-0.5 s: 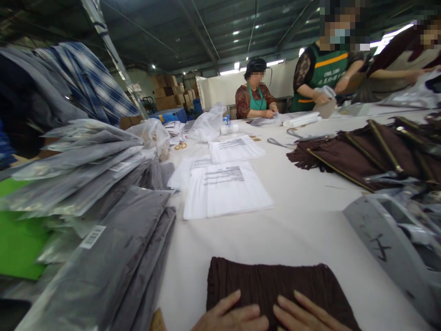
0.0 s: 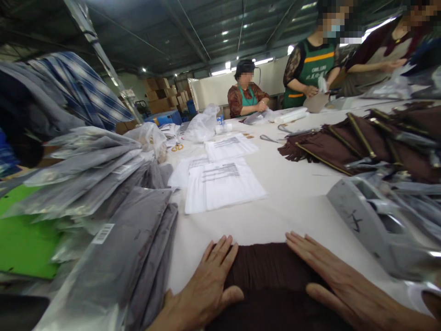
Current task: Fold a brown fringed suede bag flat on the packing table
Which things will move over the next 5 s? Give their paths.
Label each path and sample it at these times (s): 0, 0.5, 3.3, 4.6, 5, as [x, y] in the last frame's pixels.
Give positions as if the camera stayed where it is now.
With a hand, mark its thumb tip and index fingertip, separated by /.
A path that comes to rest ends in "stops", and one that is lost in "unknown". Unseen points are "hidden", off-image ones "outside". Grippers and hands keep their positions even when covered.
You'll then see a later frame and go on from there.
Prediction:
brown fringed suede bag: [270, 290] [279, 312] stops
left hand: [241, 290]/[237, 244] outside unknown
right hand: [309, 290]/[290, 245] outside unknown

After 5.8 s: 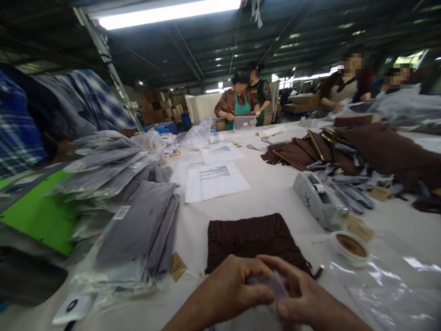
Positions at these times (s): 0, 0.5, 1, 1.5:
small translucent sheet: [265, 290] [246, 253] [248, 248] [244, 255]
left hand: [269, 301]/[280, 294] [232, 250]/[232, 241] [203, 242]/[207, 232] [180, 272]/[187, 269]
right hand: [296, 323]/[260, 263] [274, 240]/[275, 240] [237, 287]/[229, 248] [240, 283]/[230, 249]

